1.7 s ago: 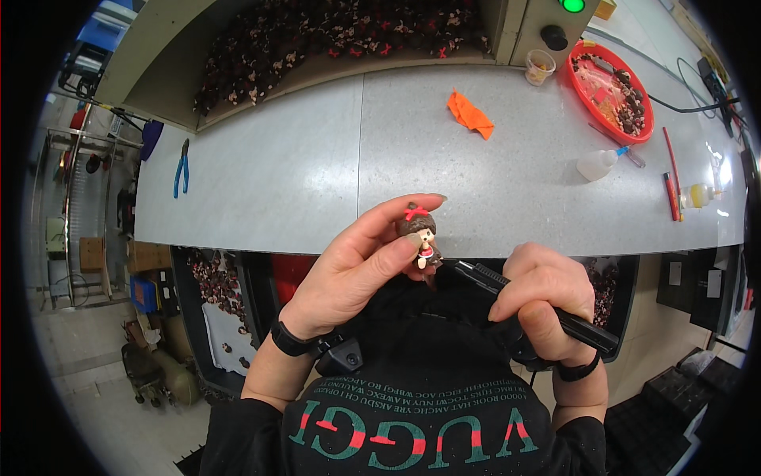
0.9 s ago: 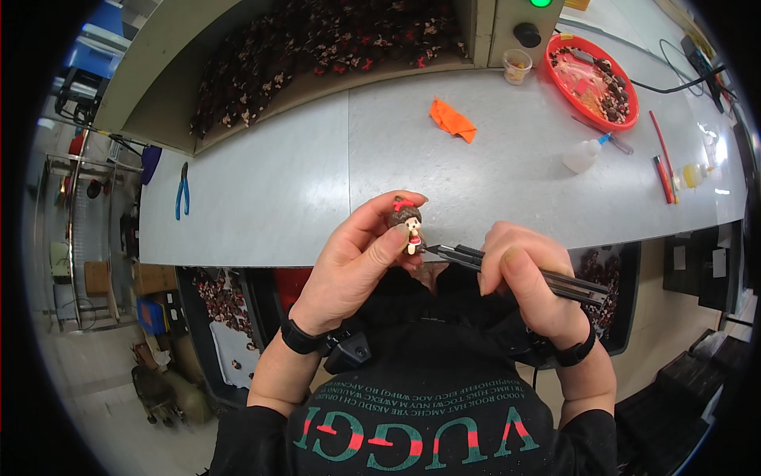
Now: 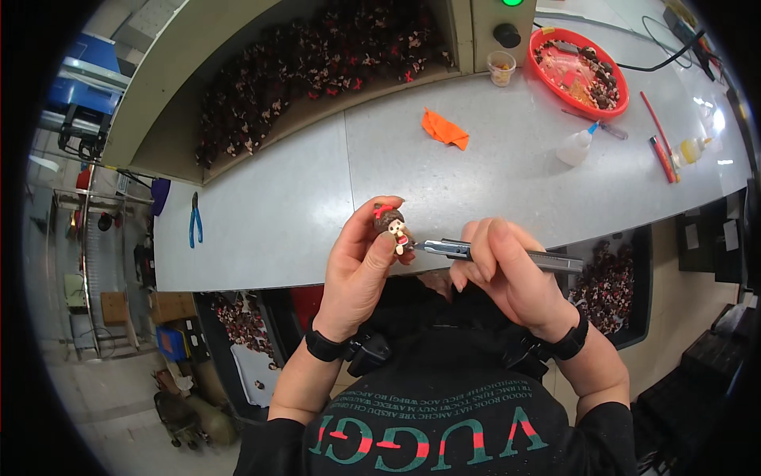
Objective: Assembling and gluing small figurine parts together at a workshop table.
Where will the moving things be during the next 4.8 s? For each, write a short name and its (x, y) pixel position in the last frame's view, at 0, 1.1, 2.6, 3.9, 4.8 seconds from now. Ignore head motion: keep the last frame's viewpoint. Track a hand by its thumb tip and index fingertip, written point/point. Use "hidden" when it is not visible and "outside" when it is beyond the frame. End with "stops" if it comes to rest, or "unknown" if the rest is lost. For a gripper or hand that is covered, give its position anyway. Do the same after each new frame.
brown figurine with red bow: (395, 231) (381, 219) (387, 210) (417, 252) (425, 258)
black utility knife: (499, 256) (494, 242) (465, 205) (504, 268) (506, 273)
left hand: (391, 236)/(397, 197) (381, 231)/(370, 195) (383, 218)/(376, 182) (396, 239)/(437, 221) (408, 249)/(445, 240)
right hand: (495, 219)/(483, 275) (484, 208)/(471, 251) (478, 168)/(466, 196) (480, 283)/(487, 292) (470, 301)/(485, 303)

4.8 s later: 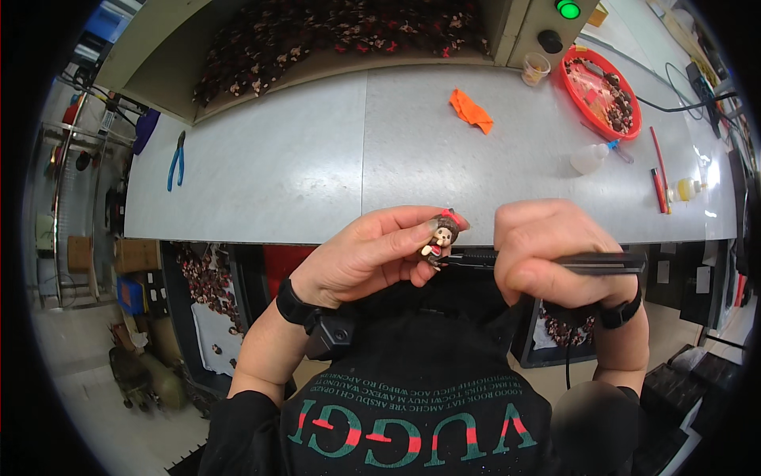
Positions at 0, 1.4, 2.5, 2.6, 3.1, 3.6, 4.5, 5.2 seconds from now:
brown figurine with red bow: (441, 237) (398, 178) (396, 179) (395, 179) (388, 186) (437, 186) (452, 193) (448, 191)
black utility knife: (541, 261) (491, 199) (487, 196) (487, 196) (510, 191) (560, 215) (642, 186) (642, 186)
glue bottle with blue nozzle: (590, 158) (590, 158) (590, 158) (590, 158) (590, 158) (590, 158) (590, 158) (607, 202)
left hand: (431, 223)/(460, 222) (382, 182)/(403, 145) (387, 196)/(385, 150) (390, 200)/(385, 152) (381, 180)/(386, 151) (475, 177)/(475, 190) (450, 176)/(459, 160) (428, 180)/(450, 161)
right hand: (507, 284)/(511, 289) (510, 155)/(495, 206) (496, 156)/(493, 186) (495, 158)/(493, 188) (525, 154)/(518, 187) (572, 182)/(537, 214) (650, 201)/(652, 169) (586, 212)/(595, 184)

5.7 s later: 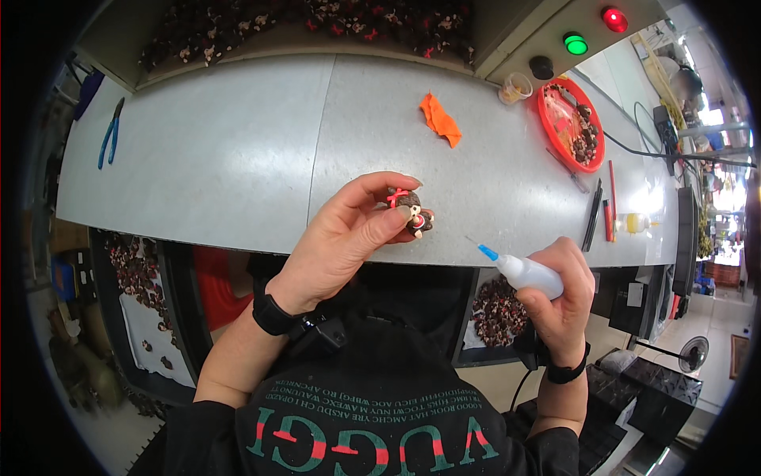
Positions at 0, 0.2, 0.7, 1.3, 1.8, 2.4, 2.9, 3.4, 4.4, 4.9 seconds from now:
brown figurine with red bow: (413, 213) (415, 216) (405, 214) (395, 213) (379, 219) (373, 211) (379, 211) (399, 224) (423, 224) (425, 223)
glue bottle with blue nozzle: (527, 273) (516, 269) (505, 266) (536, 202) (526, 188) stops
small cream figurine limb: hidden hidden hidden hidden hidden hidden hidden (566, 249) (446, 247) (444, 244)
right hand: (500, 293)/(528, 263) (493, 288)/(521, 262) (483, 281)/(514, 261) (520, 219)/(529, 199) (600, 162)/(599, 157) (577, 149)/(578, 146) (576, 143)/(579, 141) (573, 246)/(562, 245) (458, 245)/(444, 238) (454, 244)/(446, 237)

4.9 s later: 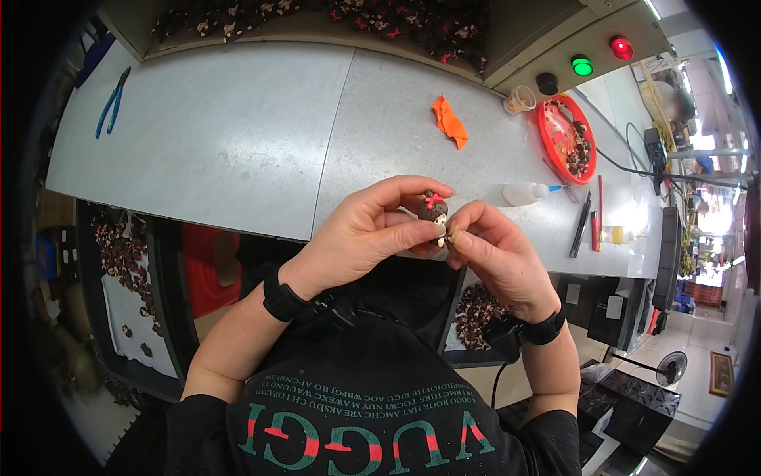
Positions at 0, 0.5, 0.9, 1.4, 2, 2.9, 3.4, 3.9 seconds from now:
small cream figurine limb: (449, 238) (448, 234) (446, 232) (438, 230) (435, 229) (442, 213) (438, 220) hidden
left hand: (433, 225)/(447, 188) (433, 228)/(444, 191) (429, 223)/(442, 189) (424, 210)/(440, 179) (418, 213)/(430, 186) (418, 198)/(429, 198) (415, 197)/(432, 189) (417, 204)/(437, 189)
right hand: (460, 238)/(451, 232) (455, 234)/(449, 232) (455, 232)/(452, 230) (465, 235)/(467, 224) (443, 239)/(456, 224) (422, 238)/(453, 211) (456, 229)/(450, 212) (447, 231)/(438, 218)

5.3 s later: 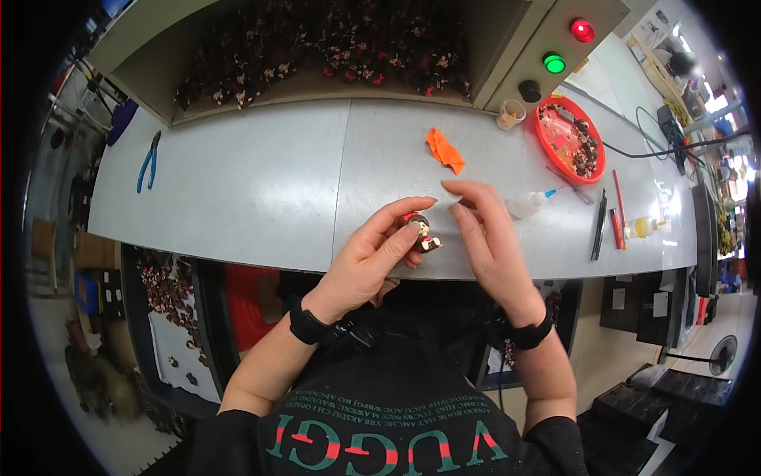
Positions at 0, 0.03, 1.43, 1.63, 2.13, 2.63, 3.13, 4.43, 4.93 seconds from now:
brown figurine with red bow: (421, 232) (420, 231) (425, 228) (422, 227) (424, 231) (428, 230) (432, 232) (439, 239) (440, 239)
small cream figurine limb: (436, 242) (436, 240) (443, 234) (443, 235) (444, 238) (446, 238) (448, 245) (458, 242) (456, 239)
orange cloth: (445, 151) (445, 151) (456, 224) (448, 233) (458, 244) (468, 211) (460, 194) stops
left hand: (416, 229)/(432, 204) (414, 228)/(429, 202) (420, 231)/(427, 210) (422, 231)/(426, 208) (419, 231)/(430, 210) (418, 231)/(434, 202) (421, 226)/(435, 198) (421, 250)/(439, 198) (422, 252)/(441, 199)
right hand: (455, 218)/(447, 197) (457, 211)/(450, 186) (467, 233)/(462, 226) (463, 232)/(456, 227) (461, 249)/(461, 235) (476, 223)/(474, 206) (425, 254)/(450, 222) (435, 251)/(450, 228) (437, 251)/(445, 226)

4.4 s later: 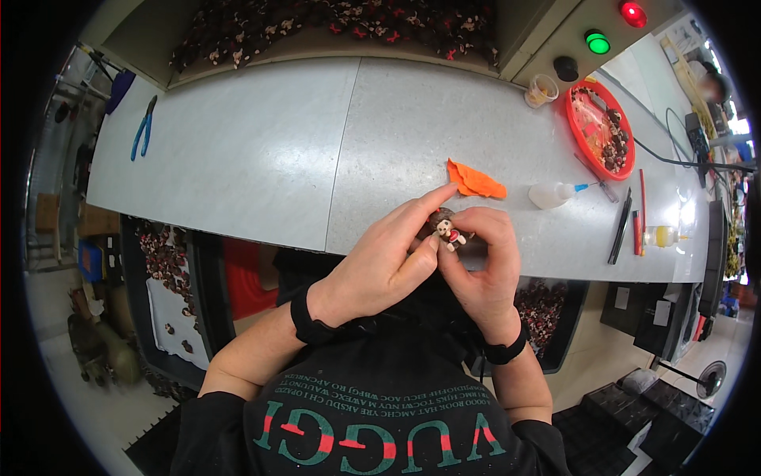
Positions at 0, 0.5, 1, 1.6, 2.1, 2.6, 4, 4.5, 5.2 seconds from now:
left hand: (425, 241)/(451, 183) (426, 244)/(454, 184) (419, 247)/(454, 185) (430, 238)/(448, 188) (433, 218)/(457, 185) (435, 219)/(450, 204) (438, 207)/(447, 219) (446, 204)/(450, 223) (471, 255)/(457, 225)
right hand: (441, 241)/(461, 219) (444, 242)/(456, 216) (442, 246)/(459, 225) (439, 245)/(464, 226) (447, 240)/(468, 222) (442, 244)/(465, 215) (451, 254)/(474, 225) (433, 251)/(466, 216) (434, 241)/(468, 221)

